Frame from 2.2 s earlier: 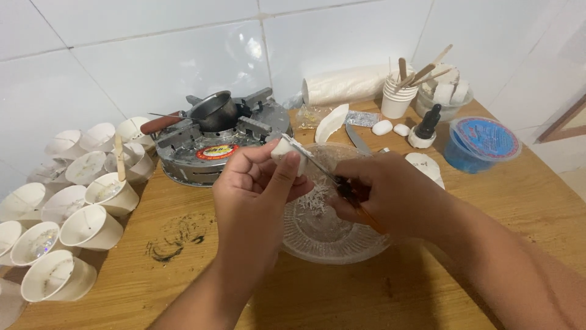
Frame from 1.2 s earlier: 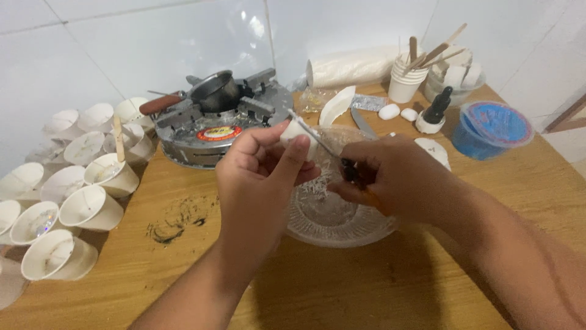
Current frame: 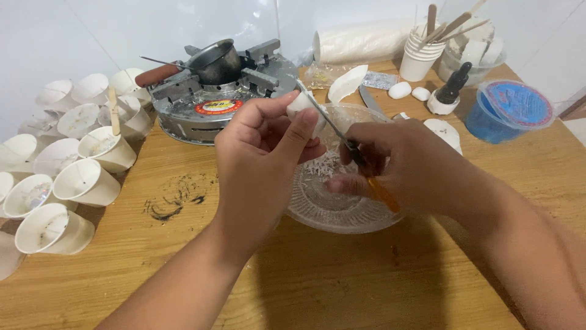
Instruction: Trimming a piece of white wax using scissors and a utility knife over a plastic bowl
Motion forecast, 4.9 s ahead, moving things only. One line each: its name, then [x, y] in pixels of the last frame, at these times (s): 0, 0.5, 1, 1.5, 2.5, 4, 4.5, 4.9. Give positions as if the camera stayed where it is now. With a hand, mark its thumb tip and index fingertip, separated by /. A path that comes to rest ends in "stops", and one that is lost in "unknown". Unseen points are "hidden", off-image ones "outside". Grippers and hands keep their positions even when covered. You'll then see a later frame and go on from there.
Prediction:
left hand: [309, 115]/[303, 101] [308, 116]/[302, 99] [310, 114]/[304, 100] [312, 116]/[306, 100] [307, 114]/[303, 97] [305, 114]/[303, 93] [297, 114]/[286, 103] [292, 110]/[290, 93]
right hand: [328, 188]/[363, 171] [330, 191]/[353, 168] [330, 192]/[364, 169] [327, 192]/[362, 167] [329, 190]/[358, 172] [330, 182]/[357, 171] [329, 181]/[348, 164] [326, 185]/[352, 163]

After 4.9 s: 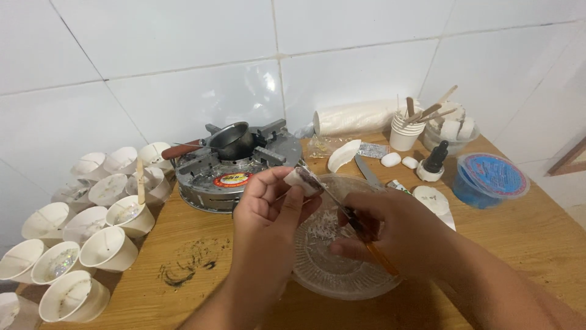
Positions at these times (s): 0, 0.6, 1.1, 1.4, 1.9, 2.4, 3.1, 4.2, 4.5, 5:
orange-handled scissors: [349, 215] [350, 214] [349, 210] [349, 207] [357, 203] [353, 210] [348, 214] stops
right hand: [329, 251]/[351, 231] [329, 248]/[362, 232] [335, 233]/[362, 224] [329, 235]/[345, 222] [337, 236]/[338, 214] [335, 241]/[343, 223] [332, 242]/[361, 234] [331, 251]/[352, 233] [333, 241]/[366, 232] [333, 241]/[366, 234]

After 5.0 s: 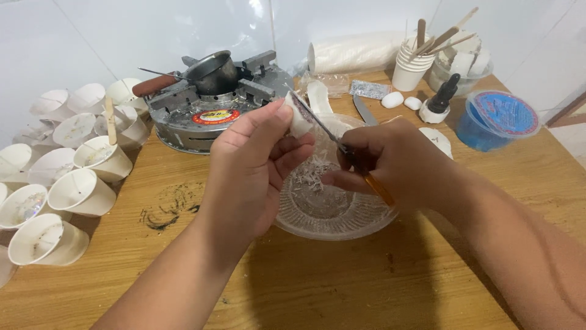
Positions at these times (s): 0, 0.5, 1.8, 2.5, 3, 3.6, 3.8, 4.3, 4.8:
small white wax piece: [299, 116] [301, 118] [307, 123] [309, 127] [308, 128] [309, 121] [301, 109] stops
orange-handled scissors: [344, 149] [345, 149] [343, 150] [345, 150] [345, 151] [370, 139] [377, 129] [371, 127] [368, 134]
left hand: [284, 112]/[291, 104] [284, 112]/[291, 106] [292, 115]/[304, 116] [296, 117]/[304, 121] [298, 118]/[305, 124] [298, 118]/[302, 105] [297, 119]/[288, 95] [299, 128]/[277, 115] [300, 131]/[276, 119]
right hand: [326, 182]/[363, 174] [325, 187]/[356, 175] [323, 186]/[354, 173] [324, 185]/[360, 172] [325, 189]/[352, 174] [343, 173]/[347, 151] [342, 159]/[346, 131] [357, 155]/[357, 108] [351, 170]/[352, 126]

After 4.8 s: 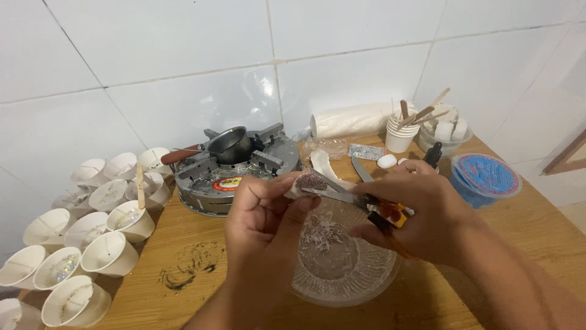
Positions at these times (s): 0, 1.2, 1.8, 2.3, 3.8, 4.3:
small white wax piece: [306, 186] [305, 190] [303, 190] hidden hidden [308, 218]
orange-handled scissors: [363, 202] [364, 208] [373, 202] [377, 196] [403, 226] [426, 206]
left hand: [305, 203]/[286, 194] [307, 205]/[290, 196] [301, 203]/[285, 192] [327, 250]/[342, 191] [312, 248]/[314, 165] [307, 223]/[286, 148]
right hand: [351, 233]/[350, 195] [373, 220]/[391, 226] [366, 231]/[373, 213] [393, 213]/[371, 170] [427, 210]/[413, 268] [483, 191]/[417, 250]

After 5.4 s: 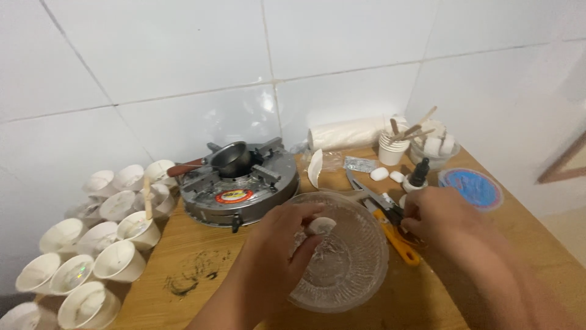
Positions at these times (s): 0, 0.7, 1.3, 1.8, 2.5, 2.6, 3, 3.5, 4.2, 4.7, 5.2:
small white wax piece: [320, 225] [281, 248] [283, 287] [297, 292] [291, 270] [291, 269] [289, 267] [291, 256] [286, 259] [287, 263] [268, 250]
yellow-handled knife: [380, 217] [380, 217] [380, 217] [380, 217] [380, 217] [380, 217] [380, 217] [353, 196] [397, 237] [402, 206] [379, 194]
left hand: [318, 237]/[322, 207] [279, 260]/[276, 233] [283, 291]/[281, 255] [294, 296]/[294, 260] [290, 272]/[289, 244] [290, 271]/[288, 244] [289, 267]/[287, 237] [289, 265]/[296, 243] [289, 270]/[299, 244] [285, 273]/[302, 248] [263, 259]/[276, 238]
right hand: [410, 224]/[412, 223] [400, 245]/[413, 249] [389, 245]/[404, 235] [392, 255]/[399, 235] [386, 253]/[404, 230] [384, 254]/[402, 231] [392, 226]/[403, 222] [387, 223]/[395, 226] [401, 222]/[418, 235] [410, 193]/[404, 209] [363, 195]/[367, 207]

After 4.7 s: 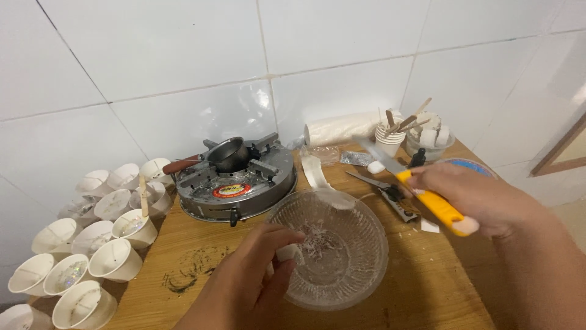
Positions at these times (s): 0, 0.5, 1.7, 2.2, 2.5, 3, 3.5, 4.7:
small white wax piece: [288, 254] [269, 242] hidden hidden hidden hidden [263, 230] hidden
orange-handled scissors: [389, 190] [389, 190] [389, 190] [389, 190] [389, 190] [389, 190] [389, 190] [364, 205]
yellow-handled knife: [407, 180] [385, 167] [394, 187] [376, 190] [374, 189] [368, 207] [253, 190] [200, 218]
left hand: [287, 263]/[304, 238] [264, 252]/[276, 229] [329, 253]/[328, 247] [329, 251]/[318, 254] [324, 255]/[325, 244] [334, 248]/[332, 212] [297, 216]/[284, 195] [235, 193]/[236, 202]
right hand: [410, 182]/[404, 198] [363, 185]/[368, 197] [352, 195]/[356, 211] [349, 197]/[353, 215] [349, 196]/[352, 215] [342, 225]/[334, 221] [412, 189]/[400, 180] [365, 249]/[358, 211]

